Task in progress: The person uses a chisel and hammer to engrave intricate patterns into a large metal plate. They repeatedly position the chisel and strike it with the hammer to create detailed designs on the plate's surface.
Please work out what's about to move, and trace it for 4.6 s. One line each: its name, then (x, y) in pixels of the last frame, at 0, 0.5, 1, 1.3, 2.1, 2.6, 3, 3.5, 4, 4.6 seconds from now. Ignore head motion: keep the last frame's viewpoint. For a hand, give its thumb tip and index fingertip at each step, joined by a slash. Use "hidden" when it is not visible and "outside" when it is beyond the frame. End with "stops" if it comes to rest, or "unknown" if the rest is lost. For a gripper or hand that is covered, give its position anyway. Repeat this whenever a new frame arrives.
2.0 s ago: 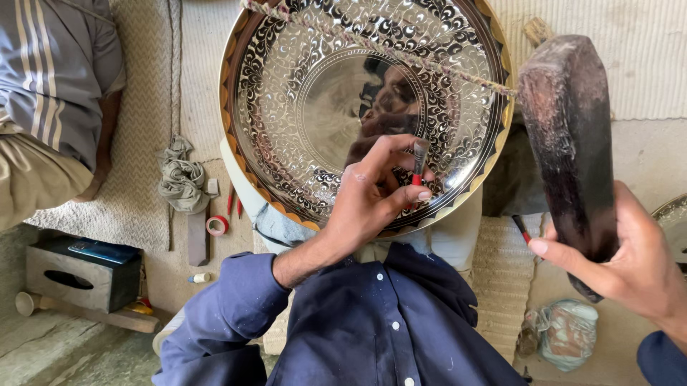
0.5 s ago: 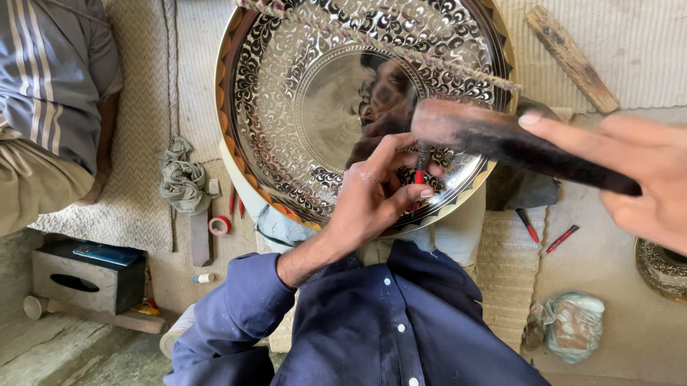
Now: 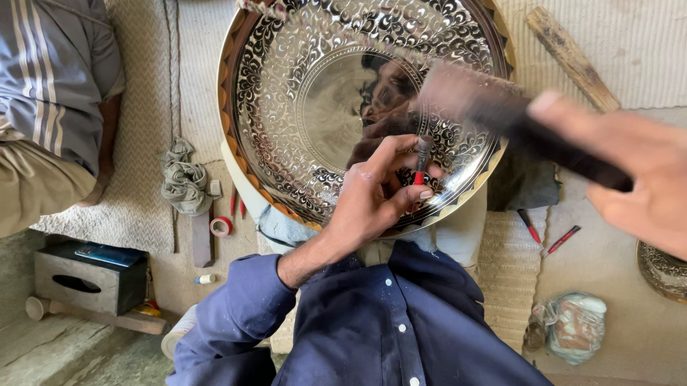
dark wooden mallet bar: (526, 129) (518, 150) (520, 142) (535, 126) (517, 152) (527, 135) (532, 134) (538, 131) (499, 169) (542, 150)
left hand: (423, 191)/(419, 141) (421, 192)/(421, 144) (422, 194)/(419, 148) (421, 195)/(420, 149) (421, 199)/(422, 151) (419, 198)/(416, 155) (417, 194)/(420, 150) (417, 194)/(421, 151) (414, 197)/(425, 151) (410, 201)/(418, 158)
right hand: (598, 183)/(550, 104) (594, 183)/(532, 112) (579, 196)/(539, 105) (582, 190)/(569, 105) (570, 198)/(548, 118) (562, 202)/(557, 101) (562, 203)/(559, 103) (555, 202)/(567, 100) (539, 232)/(522, 145) (539, 219)/(567, 116)

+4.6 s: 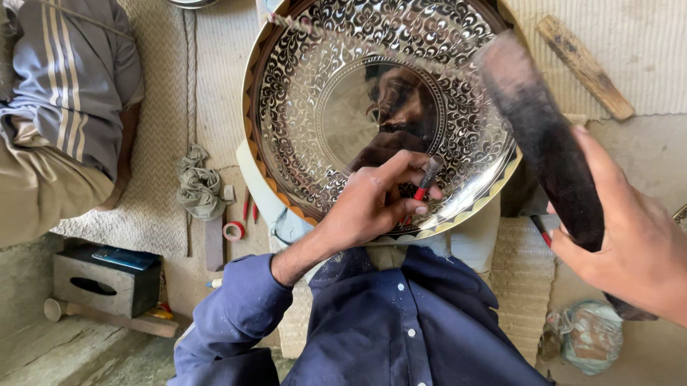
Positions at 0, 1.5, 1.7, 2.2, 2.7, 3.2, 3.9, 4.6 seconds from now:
red-banded metal chisel: (421, 192) (413, 198) (413, 199) (410, 200) (408, 200) (407, 200) (404, 203) (402, 201)
dark wooden mallet bar: (553, 155) (503, 187) (494, 194) (500, 192) (530, 178) (530, 177) (476, 205) (490, 203)
left hand: (418, 206)/(426, 163) (412, 211)/(425, 171) (410, 211)/(423, 171) (404, 209)/(424, 174) (404, 212)/(425, 175) (404, 213)/(424, 175) (401, 212)/(422, 178) (396, 212)/(420, 183)
right hand: (550, 225)/(577, 121) (544, 257)/(550, 167) (534, 258)/(525, 174) (527, 261)/(541, 171) (525, 249)/(551, 159) (519, 255)/(553, 168) (507, 260)/(532, 177) (507, 267)/(522, 188)

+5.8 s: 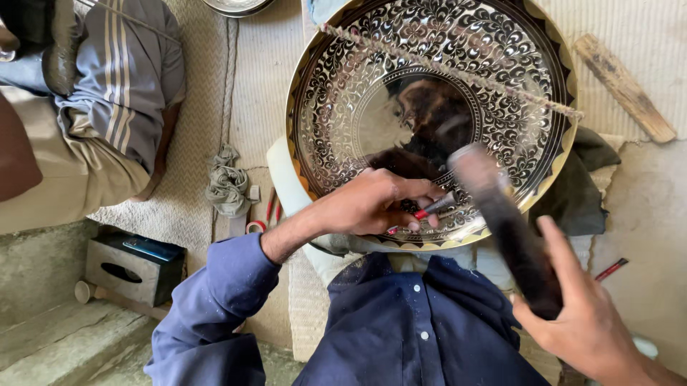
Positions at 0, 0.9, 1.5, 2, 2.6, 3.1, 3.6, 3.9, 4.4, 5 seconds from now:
red-banded metal chisel: (422, 213) (418, 217) (417, 214) (412, 215) (411, 213) (408, 216) (406, 215) (404, 215) (401, 212) (399, 210)
dark wooden mallet bar: (509, 231) (501, 244) (529, 236) (487, 246) (534, 240) (507, 249) (476, 254) (495, 249) (514, 240) (471, 250)
left hand: (417, 227)/(445, 191) (418, 228)/(452, 199) (401, 221)/(442, 203) (407, 232)/(438, 213) (400, 231)/(435, 205) (401, 234)/(439, 210) (399, 232)/(433, 212) (396, 232)/(430, 213) (394, 226)/(427, 209) (394, 227)/(415, 216)
right hand: (515, 300)/(550, 220) (500, 303)/(537, 237) (490, 298)/(549, 231) (483, 300)/(517, 248) (482, 299)/(542, 237) (473, 306)/(513, 251) (466, 309)/(502, 251) (469, 307)/(524, 245) (472, 299)/(527, 238) (458, 311)/(495, 247)

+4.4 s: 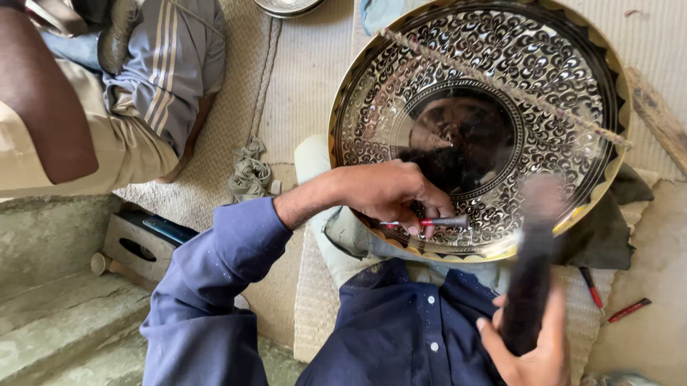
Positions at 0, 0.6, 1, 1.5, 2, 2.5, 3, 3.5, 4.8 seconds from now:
red-banded metal chisel: (427, 222) (424, 220) (425, 214) (424, 214) (423, 213) (420, 212) (416, 209) (311, 66) (314, 179)
dark wooden mallet bar: (534, 266) (488, 272) (539, 262) (515, 269) (500, 273) (486, 272) (487, 271) (540, 315) (571, 379)
large engraved metal plate: (476, 130) (476, 130) (476, 130) (476, 130) (476, 130) (476, 130) (476, 130) (476, 130) (454, 143)
taut twisted rope: (506, 88) (506, 88) (506, 88) (506, 88) (506, 88) (506, 88) (506, 88) (506, 88) (483, 67)
left hand: (418, 235)/(454, 222) (418, 236)/(440, 228) (414, 233)/(446, 222) (412, 232)/(441, 222) (410, 231)/(434, 222) (409, 227)/(431, 220) (410, 223)/(431, 216) (333, 72)/(316, 80) (328, 166)/(315, 187)
right hand: (484, 320)/(547, 266) (468, 332)/(513, 271) (481, 321)/(542, 272) (470, 325)/(515, 271) (466, 331)/(511, 271) (468, 331)/(511, 270) (470, 324)/(510, 281) (547, 323)/(549, 300) (669, 81)/(668, 68)

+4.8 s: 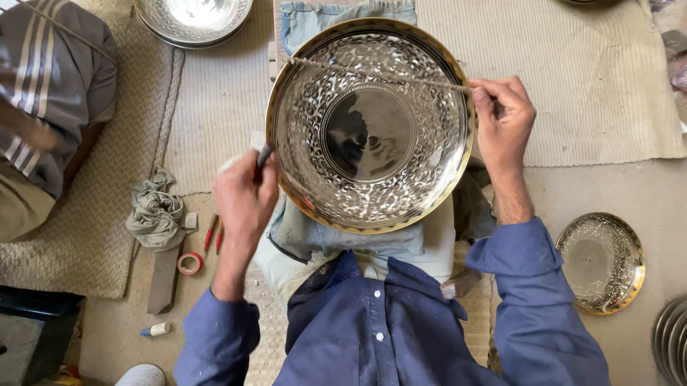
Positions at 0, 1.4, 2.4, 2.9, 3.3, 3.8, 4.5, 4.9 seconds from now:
red-banded metal chisel: (259, 165) (402, 170) (406, 172) (407, 172) (406, 174) (407, 176) stops
dark wooden mallet bar: (462, 283) (561, 160) (530, 73) (462, 104) (460, 117) (461, 114) (464, 124) (465, 133)
large engraved metal plate: (370, 128) (345, 151) stops
taut twisted rope: (384, 75) (357, 106) stops
left hand: (272, 151)/(259, 172) (414, 177)/(392, 145) (414, 178)/(396, 150) (413, 179)/(398, 151) (411, 179)/(399, 149) (416, 183)/(399, 154) stops
right hand: (476, 89)/(474, 83) (510, 227)/(521, 199) (508, 141)/(516, 59) (527, 147)/(468, 99) (529, 144)/(468, 100) (527, 148)/(471, 107) (535, 161)/(472, 116) (529, 159)/(473, 111)

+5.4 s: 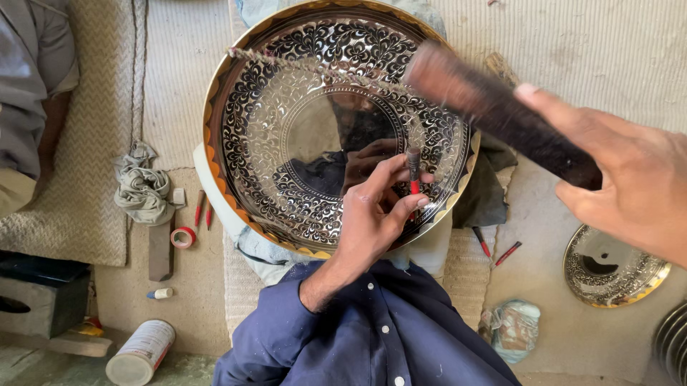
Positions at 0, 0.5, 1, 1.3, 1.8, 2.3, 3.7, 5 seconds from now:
red-banded metal chisel: (415, 186) (416, 188) (414, 191) (413, 191) (411, 192) (414, 193) (414, 195) (411, 199)
dark wooden mallet bar: (505, 118) (503, 127) (488, 159) (492, 146) (503, 134) (510, 125) (506, 154) (512, 152)
left hand: (423, 200)/(410, 156) (419, 202)/(411, 159) (419, 202)/(412, 159) (417, 204)/(413, 161) (417, 206)/(412, 164) (416, 208)/(415, 165) (412, 210)/(415, 173) (409, 213)/(419, 176)
right hand: (569, 180)/(515, 105) (566, 187)/(511, 109) (567, 190)/(515, 122) (564, 197)/(517, 113) (562, 207)/(523, 119) (554, 206)/(506, 119) (550, 217)/(530, 132) (538, 219)/(526, 139)

